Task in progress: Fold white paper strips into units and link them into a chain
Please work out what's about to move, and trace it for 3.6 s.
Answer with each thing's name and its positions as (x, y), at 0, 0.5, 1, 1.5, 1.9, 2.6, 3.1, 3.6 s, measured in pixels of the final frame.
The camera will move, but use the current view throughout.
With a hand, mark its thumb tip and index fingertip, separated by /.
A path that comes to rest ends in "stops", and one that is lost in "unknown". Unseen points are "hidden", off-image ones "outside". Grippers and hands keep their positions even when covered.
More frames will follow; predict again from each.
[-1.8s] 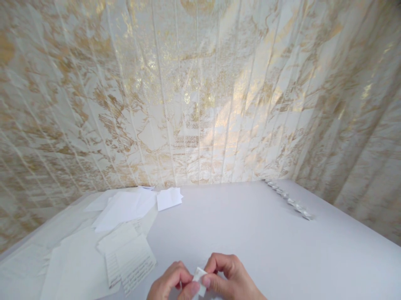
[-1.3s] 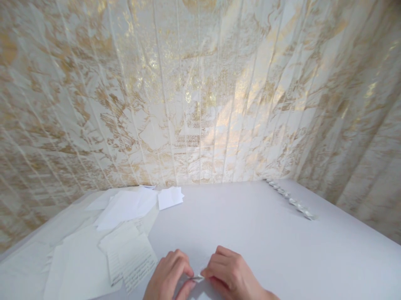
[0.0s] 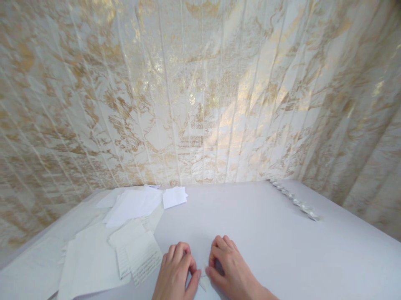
small folded white paper piece: (203, 277) (204, 272) (207, 268) (206, 279) (205, 272) (204, 270) (202, 269) (207, 257)
left hand: (192, 271)/(194, 275) (192, 273)/(204, 260) (196, 272)/(197, 274) (194, 279)/(199, 282) (194, 271)/(196, 276) (195, 269)/(201, 267) (194, 271)/(197, 273) (202, 262)/(204, 264)
right hand: (212, 269)/(211, 271) (218, 270)/(209, 263) (211, 277)/(210, 273) (208, 270)/(212, 278) (213, 265)/(211, 270) (217, 272)/(204, 272) (211, 268)/(208, 272) (215, 262)/(210, 265)

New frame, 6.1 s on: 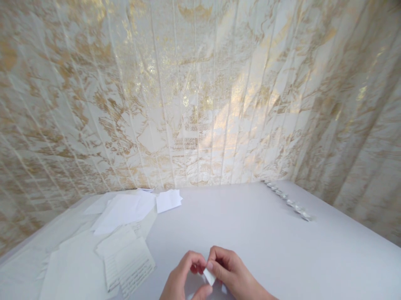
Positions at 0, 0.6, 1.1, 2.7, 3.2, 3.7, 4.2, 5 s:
small folded white paper piece: (209, 276) (208, 273) (205, 267) (204, 272) (201, 272) (204, 271) (204, 267) (204, 266)
left hand: (206, 286)/(204, 273) (202, 273)/(201, 274) (200, 266)/(198, 272) unknown
right hand: (206, 262)/(213, 273) (209, 260)/(210, 267) (205, 266)/(208, 274) (202, 277)/(201, 272) (204, 276)/(203, 282) (206, 270)/(213, 272) (205, 270)/(213, 272) (202, 270)/(210, 274)

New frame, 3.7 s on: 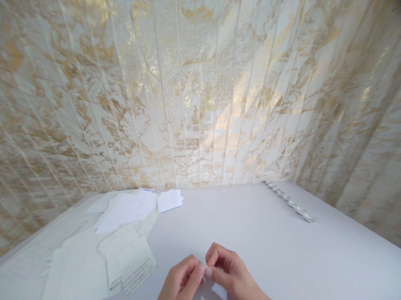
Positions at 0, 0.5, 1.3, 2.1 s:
left hand: (205, 265)/(203, 275) (202, 264)/(197, 275) (198, 265)/(194, 272) (194, 281)/(199, 278)
right hand: (206, 270)/(213, 272) (206, 270)/(213, 272) (202, 270)/(211, 274) (214, 275)/(206, 275)

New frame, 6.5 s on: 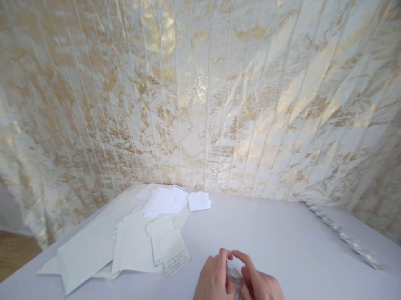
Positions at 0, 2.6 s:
small folded white paper piece: (235, 276) outside
left hand: (222, 285)/(231, 263) (198, 285)/(210, 260)
right hand: (246, 279)/(232, 258) (294, 266)/(283, 243)

